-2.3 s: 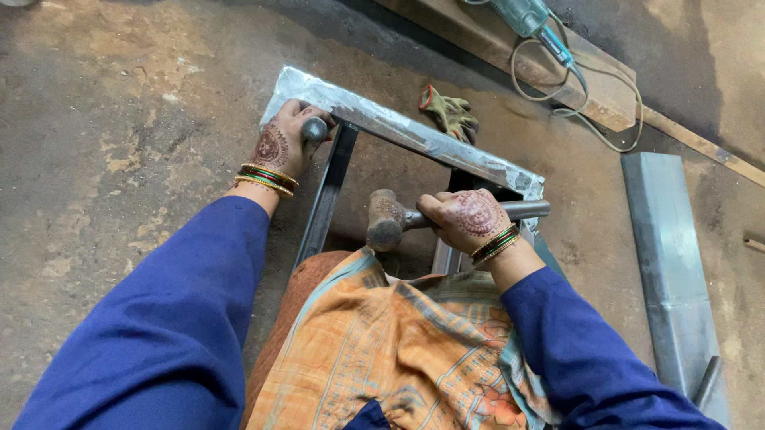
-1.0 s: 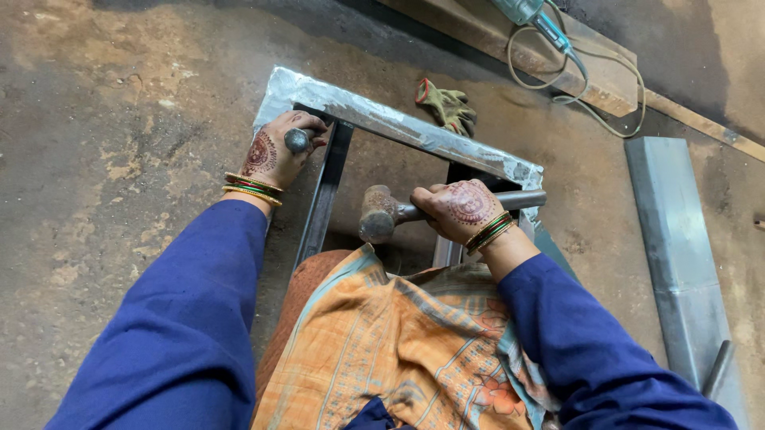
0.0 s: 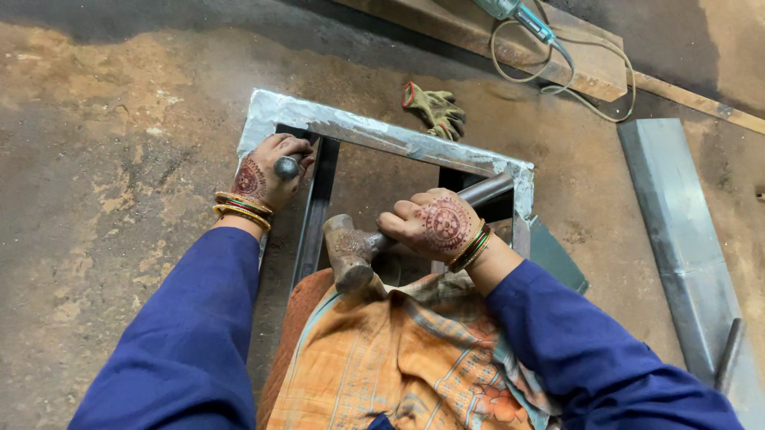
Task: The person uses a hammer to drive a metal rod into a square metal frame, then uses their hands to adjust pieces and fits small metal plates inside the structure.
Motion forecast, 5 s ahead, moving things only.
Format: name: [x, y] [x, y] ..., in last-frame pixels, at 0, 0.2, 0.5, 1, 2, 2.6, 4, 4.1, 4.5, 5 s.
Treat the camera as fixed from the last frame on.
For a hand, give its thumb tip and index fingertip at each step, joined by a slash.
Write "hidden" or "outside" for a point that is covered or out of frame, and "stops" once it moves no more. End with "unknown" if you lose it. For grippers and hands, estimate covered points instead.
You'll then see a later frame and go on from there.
metal-handled hammer: [388, 235] [383, 231] [384, 233] [377, 235] [384, 230] [363, 245] [399, 212] stops
steel chisel rod: [288, 166] [293, 166] [293, 164] [311, 168] [290, 159] [308, 170] [270, 191] [264, 175] [263, 222] [266, 221]
left hand: [310, 159]/[308, 148] [313, 160]/[312, 150] [314, 160]/[313, 147] [319, 168]/[325, 153] [308, 159]/[310, 143] [313, 165]/[324, 152] [266, 189]/[283, 181] [259, 165]/[278, 162] [267, 220]/[278, 205] [268, 228]/[279, 211]
right hand: [396, 232]/[397, 228] [393, 231]/[392, 221] [392, 232]/[394, 224] [387, 233]/[384, 223] [395, 230]/[395, 223] [382, 243]/[378, 229] [407, 211]/[399, 212] stops

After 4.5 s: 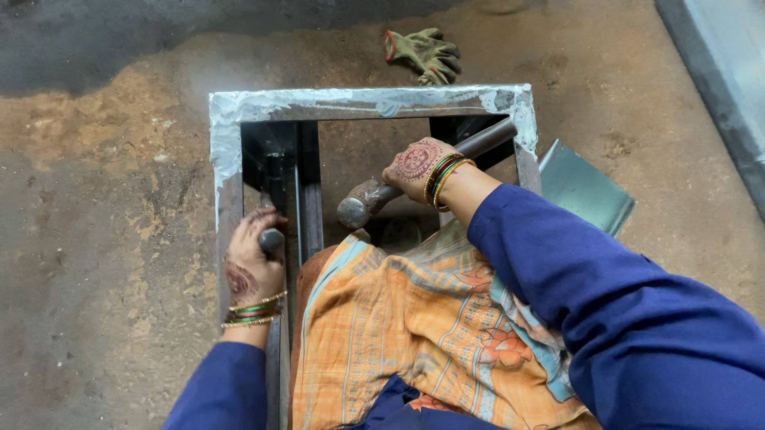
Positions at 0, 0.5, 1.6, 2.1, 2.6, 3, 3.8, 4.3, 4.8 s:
metal-handled hammer: [394, 186] [394, 190] [397, 193] [397, 196] [400, 193] [400, 193] [336, 163] [327, 167] [331, 181]
steel chisel rod: [271, 236] [281, 232] [296, 176] [283, 155] [285, 163] [286, 157] stops
left hand: [276, 233]/[279, 217] [286, 238]/[289, 220] [296, 180]/[292, 170] [285, 163]/[275, 152] [277, 162]/[278, 159] [281, 160]/[279, 160] [289, 167]/[290, 162] [283, 165]/[290, 160] [283, 155]/[286, 159]
right hand: [407, 182]/[397, 185] [407, 185]/[398, 189] [406, 189]/[403, 194] [405, 191]/[405, 195] [409, 193]/[409, 196] [409, 192]/[409, 195] [317, 193]/[335, 192] [323, 192]/[343, 184] [326, 204]/[339, 187]

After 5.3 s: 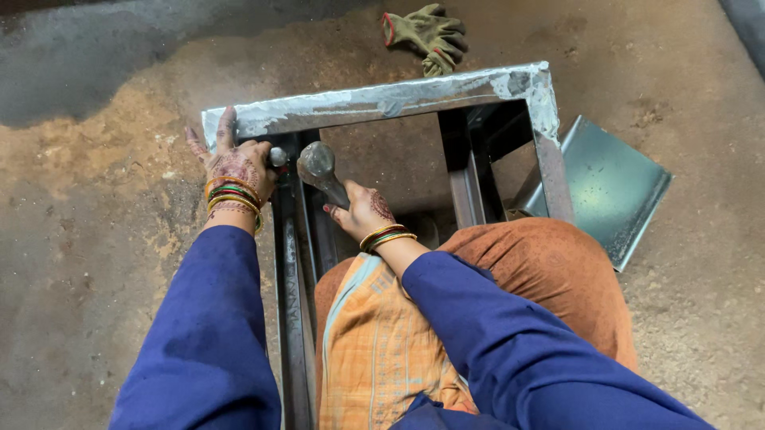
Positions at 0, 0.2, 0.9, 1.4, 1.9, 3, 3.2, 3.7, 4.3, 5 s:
steel chisel rod: [277, 156] [277, 159] [282, 169] [282, 165] [288, 170] [290, 178] [290, 182] [286, 180] [290, 177] [201, 230]
left hand: [270, 174]/[269, 161] [266, 161]/[269, 159] [270, 174]/[273, 171] [281, 191]/[273, 166] [286, 194]/[275, 167] [287, 192]/[278, 176] [286, 198]/[278, 177] [284, 199]/[272, 177] [280, 180]/[280, 174] [182, 241]/[166, 248]

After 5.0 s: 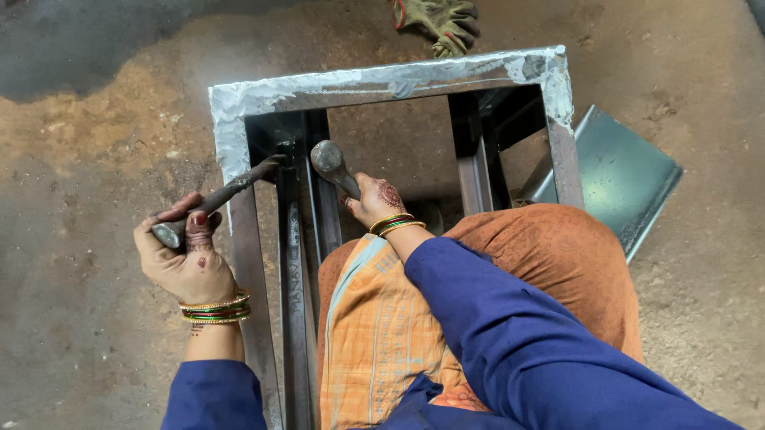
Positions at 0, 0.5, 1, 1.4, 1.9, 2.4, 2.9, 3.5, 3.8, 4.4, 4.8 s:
metal-handled hammer: [342, 174] [335, 177] [333, 182] [337, 178] [339, 180] [345, 179] [345, 179] [346, 178] [346, 177] [352, 177] [409, 169]
steel chisel rod: [219, 198] [259, 203] [273, 180] [262, 172] [288, 174] [287, 148] [283, 148] [300, 145] [295, 146] [288, 168] [301, 158]
left hand: [200, 207]/[184, 214] [274, 207]/[257, 197] [277, 186]/[277, 176] [269, 175]/[266, 165] [292, 175]/[283, 172] [275, 163]/[273, 142] [281, 156]/[284, 135] [305, 152]/[304, 131] [299, 155]/[299, 133] [298, 168]/[291, 153] [305, 166]/[303, 145]
right hand: [345, 201]/[356, 192] [343, 206]/[355, 191] [345, 209]/[355, 194] [347, 205]/[357, 192] [351, 207]/[361, 194] [355, 207]/[364, 192] [357, 206]/[367, 191] [357, 205]/[366, 190] [360, 204]/[368, 190] [357, 201]/[371, 190] [382, 168]/[395, 144]

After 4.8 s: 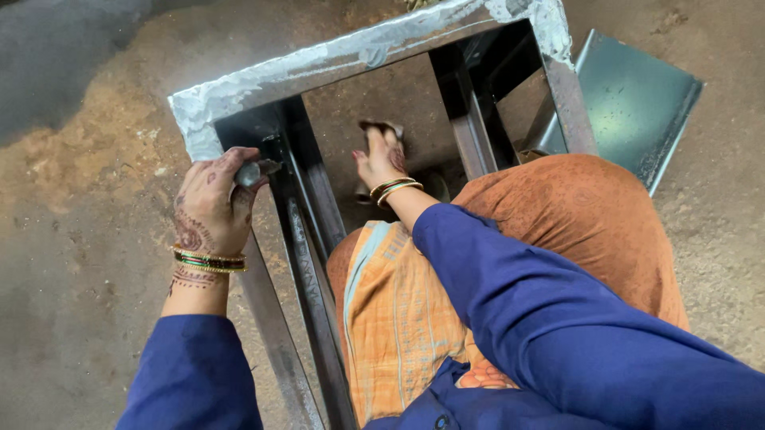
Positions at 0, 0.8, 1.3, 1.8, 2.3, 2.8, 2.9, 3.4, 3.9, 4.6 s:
steel chisel rod: [256, 171] [271, 137] [276, 149] [266, 148] [264, 146] [275, 119] [273, 125] [277, 135] [282, 157] hidden
left hand: [262, 178]/[253, 156] [247, 107]/[216, 70] [242, 108]/[211, 74] [237, 113]/[206, 78] [221, 119]/[208, 79] [216, 116]/[181, 73] [218, 119]/[181, 77] [219, 117]/[187, 77] [216, 116]/[186, 81] [218, 113]/[194, 76]
right hand: [355, 154]/[364, 126] [267, 150]/[265, 126] [280, 158]/[269, 137] [289, 162]/[268, 153] [283, 157]/[265, 146] [300, 136]/[289, 138] [287, 142]/[280, 140] [289, 144]/[287, 141] [291, 160]/[286, 152] [356, 252]/[340, 246]

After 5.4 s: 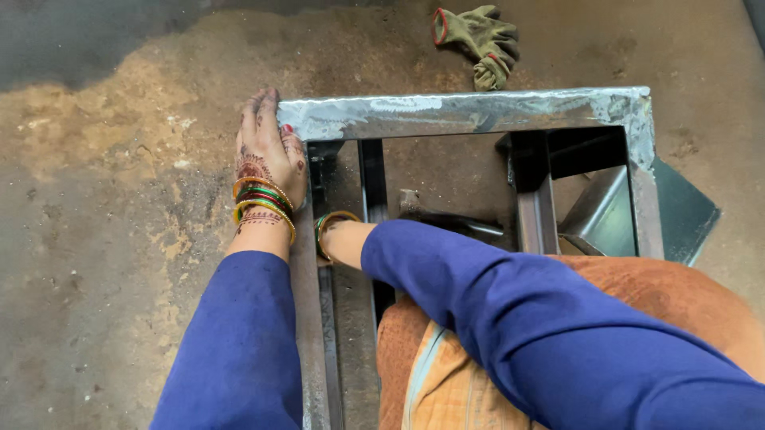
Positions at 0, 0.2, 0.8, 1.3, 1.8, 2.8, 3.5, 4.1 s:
left hand: [278, 129]/[264, 83] [277, 126]/[264, 78] [272, 134]/[259, 85] [271, 127]/[258, 82] [270, 130]/[256, 85] [261, 124]/[250, 80] stops
right hand: [341, 262]/[325, 248] [344, 263]/[328, 250] [342, 270]/[327, 259] [337, 283]/[324, 272] [326, 266]/[314, 256] [321, 264]/[313, 256] stops

